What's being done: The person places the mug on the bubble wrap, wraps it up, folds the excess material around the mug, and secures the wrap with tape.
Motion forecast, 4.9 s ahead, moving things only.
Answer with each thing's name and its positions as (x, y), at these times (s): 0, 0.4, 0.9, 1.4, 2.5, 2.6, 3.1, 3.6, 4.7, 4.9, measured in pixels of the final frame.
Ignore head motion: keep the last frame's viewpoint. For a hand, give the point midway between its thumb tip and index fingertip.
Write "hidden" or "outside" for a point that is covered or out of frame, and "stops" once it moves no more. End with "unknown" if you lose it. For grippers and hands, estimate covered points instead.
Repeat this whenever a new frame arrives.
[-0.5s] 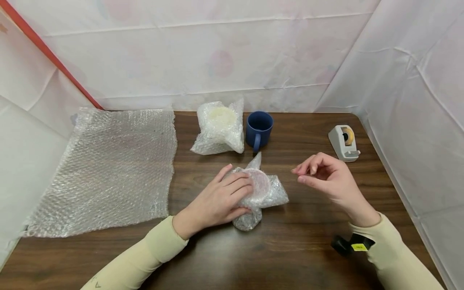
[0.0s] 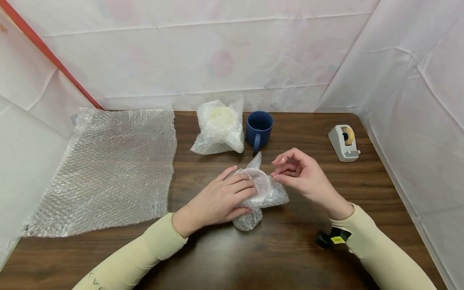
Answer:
piece of clear tape: (270, 171) (254, 174) hidden hidden hidden hidden hidden hidden hidden hidden
left hand: (248, 204) (248, 204) (248, 204) (248, 203) (248, 204) (248, 204) (247, 201) (241, 200) (170, 182) (167, 182)
right hand: (273, 173) (251, 175) (252, 173) (253, 170) (247, 173) (247, 173) (246, 173) (247, 170) (242, 203) (243, 201)

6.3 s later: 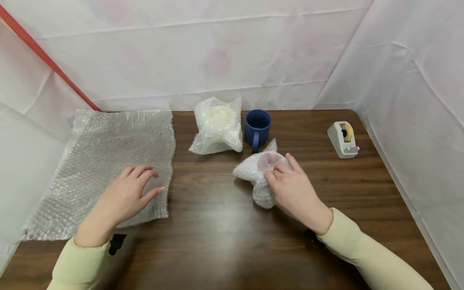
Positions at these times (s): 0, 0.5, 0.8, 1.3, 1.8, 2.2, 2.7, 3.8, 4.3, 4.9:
pink mug in bubble wrap: (266, 171) (292, 144) (296, 134) (296, 126) (296, 126) (297, 125) (297, 125) stops
bubble wrap sheet: (109, 171) (113, 172) (116, 177) (122, 173) (125, 175) (118, 207) (159, 224) (228, 219) (236, 220) (236, 220)
left hand: (154, 184) (154, 188) (159, 193) (154, 218) (147, 225) (162, 221) (196, 210) (245, 195) (180, 203) (177, 209)
right hand: (268, 178) (294, 152) (298, 140) (295, 130) (294, 129) (293, 129) (292, 126) (270, 192) (280, 194) (260, 165)

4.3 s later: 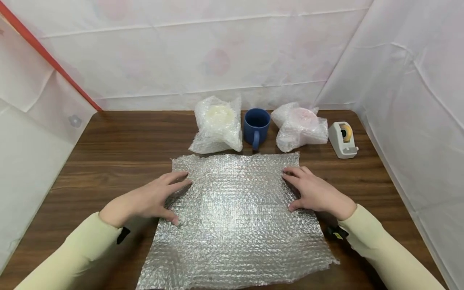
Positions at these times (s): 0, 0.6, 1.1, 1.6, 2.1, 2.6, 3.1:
blue mug: (256, 126) (256, 126) (256, 127) (257, 125) (254, 161) (242, 191) (240, 193)
right hand: (279, 192) (260, 164) (247, 142) (251, 144) (261, 185) (257, 210) (258, 211)

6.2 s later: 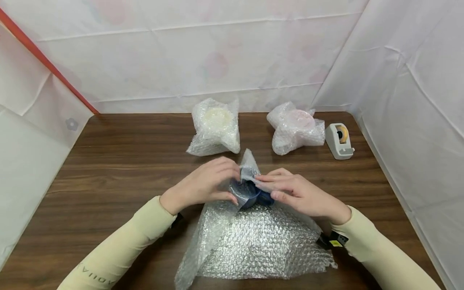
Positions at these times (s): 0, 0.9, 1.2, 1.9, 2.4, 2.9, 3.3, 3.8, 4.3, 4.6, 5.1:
bubble wrap sheet: (250, 223) (249, 224) (248, 223) (247, 223) (260, 211) (261, 207) (262, 208) stops
left hand: (233, 193) (235, 194) (217, 187) (194, 226) (218, 190) (228, 179) (232, 170) (237, 172) (239, 195) (239, 198) (237, 200)
right hand: (259, 189) (253, 195) (250, 196) (248, 197) (248, 198) (256, 180) (255, 191) (253, 192) (251, 199) (253, 202) (280, 240)

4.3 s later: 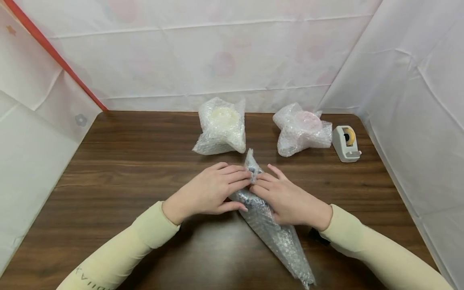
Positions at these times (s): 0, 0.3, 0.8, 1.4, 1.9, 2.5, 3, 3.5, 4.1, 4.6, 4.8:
bubble wrap sheet: (265, 212) (268, 211) (269, 212) (264, 206) (256, 193) (254, 188) stops
left hand: (243, 194) (244, 197) (242, 200) (246, 205) (245, 198) (248, 195) (240, 190) (240, 189) (242, 192) (243, 196) (245, 198)
right hand: (256, 199) (258, 202) (284, 241) (281, 234) (259, 197) (256, 182) (257, 170) (247, 199) (253, 194) (251, 195) (251, 197)

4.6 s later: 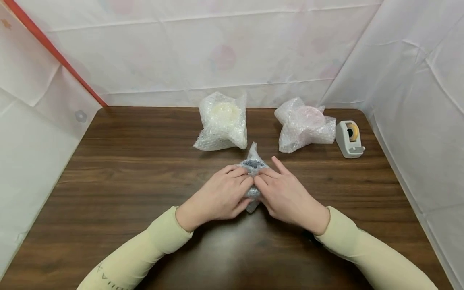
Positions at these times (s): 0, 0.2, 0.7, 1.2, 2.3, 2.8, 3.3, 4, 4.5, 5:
piece of clear tape: hidden hidden hidden hidden hidden hidden (363, 156) (348, 159) (310, 155) (289, 167)
right hand: (252, 193) (252, 194) (333, 143) (354, 144) (353, 148) (360, 150) (362, 158) (348, 165) (315, 165) (294, 165)

